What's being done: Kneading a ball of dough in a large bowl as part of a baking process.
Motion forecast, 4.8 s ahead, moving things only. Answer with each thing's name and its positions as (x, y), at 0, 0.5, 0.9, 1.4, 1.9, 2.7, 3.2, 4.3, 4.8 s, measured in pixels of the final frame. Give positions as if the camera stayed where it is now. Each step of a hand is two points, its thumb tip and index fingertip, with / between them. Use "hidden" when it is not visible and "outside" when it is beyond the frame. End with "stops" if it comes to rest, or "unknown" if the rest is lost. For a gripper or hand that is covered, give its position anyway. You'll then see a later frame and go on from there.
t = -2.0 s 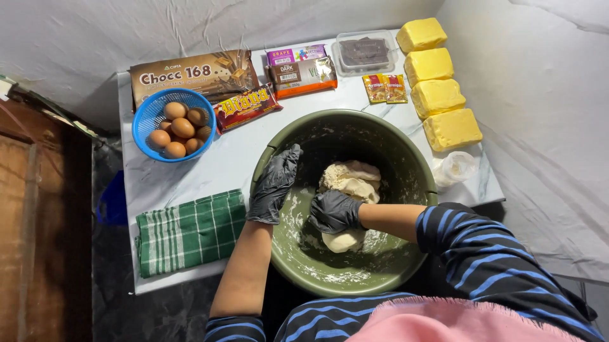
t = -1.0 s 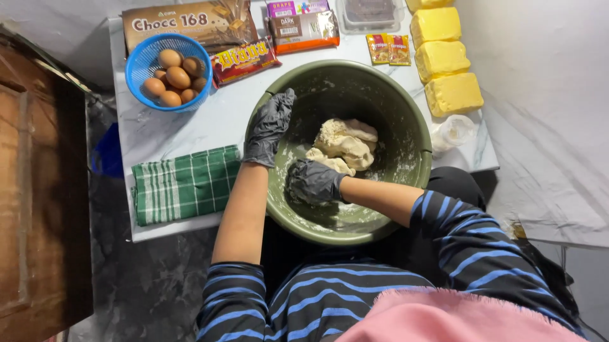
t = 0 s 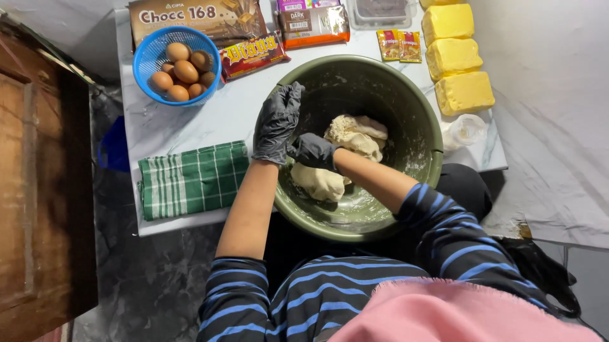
pale dough lump: (317, 181) (342, 183) (335, 190) (318, 179) (324, 177) (340, 201) (328, 189) (327, 174) (327, 174)
pale dough lump: (358, 137) (358, 137) (358, 137) (358, 137) (358, 137) (358, 137) (358, 137) (379, 156) (386, 147)
left hand: (297, 77)/(300, 83) (296, 81)/(301, 87) (284, 75)/(273, 63) (281, 70)/(275, 69) (282, 73)/(281, 81) (287, 77)/(288, 83) (291, 77)/(291, 81) (300, 75)/(293, 71) (299, 75)/(293, 70)
right hand: (294, 151)/(309, 158) (325, 179)/(325, 165) (310, 186)/(318, 178) (279, 150)/(291, 146) (301, 157)/(316, 161) (334, 199)/(331, 196) (311, 170)/(317, 166) (339, 141)/(347, 136) (347, 156)/(354, 153)

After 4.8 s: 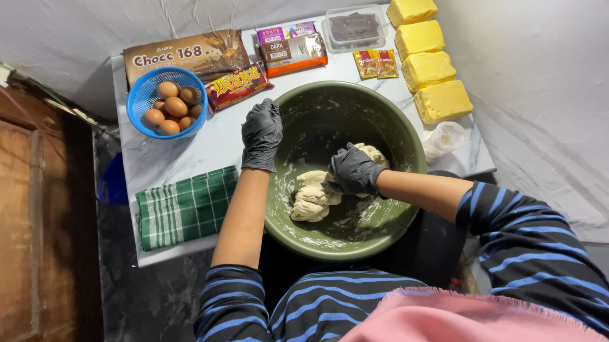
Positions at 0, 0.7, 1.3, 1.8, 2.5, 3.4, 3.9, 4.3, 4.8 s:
pale dough lump: (365, 163) (345, 151) (354, 160) (344, 146) (330, 135) (326, 159) (339, 156) (328, 139) (325, 140)
left hand: (277, 105)/(271, 101) (269, 112)/(263, 108) (271, 110)/(263, 103) (268, 113)/(263, 107) (263, 117)/(256, 110) (265, 115)/(261, 114) (264, 115)/(260, 114) (265, 117)/(258, 110) (262, 115)/(257, 108)
right hand: (330, 175)/(337, 172) (306, 146)/(314, 146) (319, 144)/(332, 142) (322, 174)/(331, 159) (287, 136)/(301, 139) (320, 125)/(329, 131) (301, 156)/(311, 158) (286, 139)/(300, 144) (290, 129)/(301, 133)

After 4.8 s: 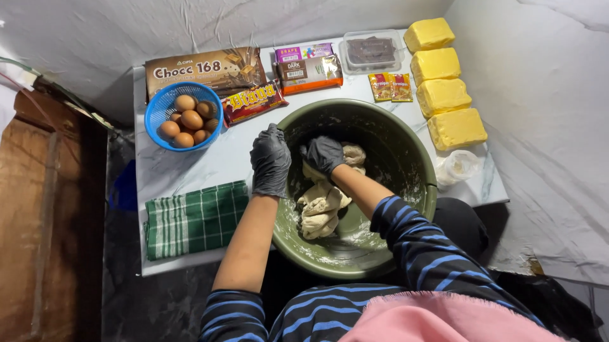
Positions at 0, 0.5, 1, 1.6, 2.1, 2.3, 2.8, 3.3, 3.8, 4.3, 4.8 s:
pale dough lump: (339, 161) (330, 168) (315, 164) (315, 160) (340, 160) (349, 169) (371, 170) (341, 185) (334, 169) (334, 173) (363, 186)
right hand: (305, 148)/(314, 152) (346, 143)/(349, 148) (314, 157)/(317, 145) (313, 138)/(323, 140) (304, 166)/(304, 146) (334, 165)/(333, 151) (363, 159)/(374, 149) (315, 172)/(325, 173) (313, 150)/(324, 153) (310, 153)/(318, 151) (332, 190)/(342, 162)

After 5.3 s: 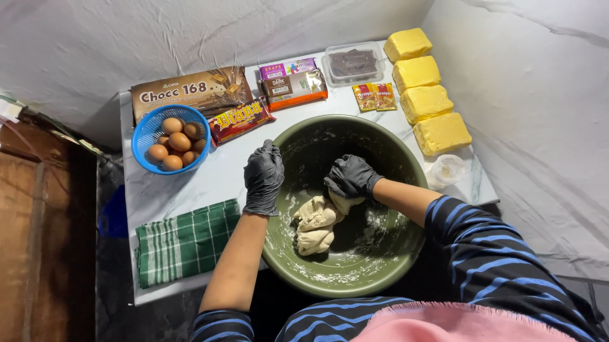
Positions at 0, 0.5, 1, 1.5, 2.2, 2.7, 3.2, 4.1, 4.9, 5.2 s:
pale dough lump: (316, 226) (316, 226) (316, 226) (316, 226) (316, 226) (317, 223) (310, 181) stops
pale dough lump: (346, 193) (335, 180) (332, 179) (334, 181) (376, 210) (380, 209) (375, 214) (367, 222) (322, 215) (320, 221)
right hand: (330, 185)/(341, 180) (308, 165)/(319, 163) (303, 169)/(310, 162) (310, 167)/(316, 163) (365, 184)/(378, 178) (306, 250)/(288, 245) (365, 183)/(378, 177) (368, 226)/(363, 193) (309, 223)/(311, 202) (310, 226)/(313, 202)

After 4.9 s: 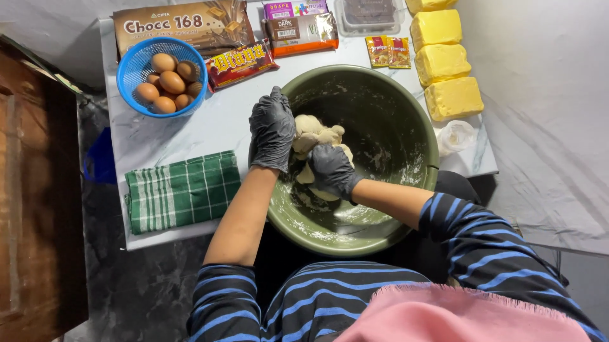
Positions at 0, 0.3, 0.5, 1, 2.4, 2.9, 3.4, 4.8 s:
pale dough lump: (325, 174) (323, 180) (336, 196) (342, 203) (351, 199) (340, 200) (327, 194) (326, 208)
left hand: (283, 95)/(277, 91) (281, 87)/(273, 100) (285, 90)/(276, 98) (288, 90)/(280, 94) (291, 80)/(277, 91) (287, 83)/(278, 101) (286, 80)/(277, 98) (292, 92)/(287, 89)
right hand: (310, 182)/(315, 160) (311, 185)/(316, 161) (331, 187)/(343, 179) (322, 235)/(309, 203) (357, 236)/(319, 212) (315, 209)/(312, 196) (284, 182)/(284, 168) (347, 229)/(351, 219)

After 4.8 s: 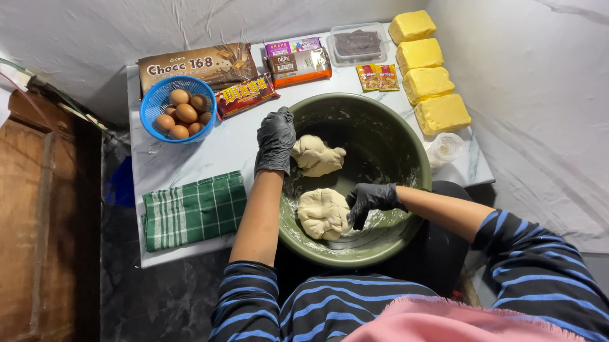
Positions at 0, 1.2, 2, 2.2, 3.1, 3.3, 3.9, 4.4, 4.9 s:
pale dough lump: (324, 213) (299, 209) (298, 200) (286, 192) (288, 192) stops
left hand: (290, 114)/(286, 112) (286, 116)/(280, 115) (279, 112)/(270, 125) (278, 112)/(268, 125) (275, 110)/(270, 122) (275, 115)/(273, 123) (279, 116)/(272, 118) stops
right hand: (345, 232)/(349, 224) (289, 209)/(285, 186) (295, 225)/(291, 218) (279, 200)/(271, 192) (265, 180)/(263, 167) (266, 178)/(265, 164) (264, 177)/(268, 163) (261, 174)/(268, 161) (259, 170)/(269, 159)

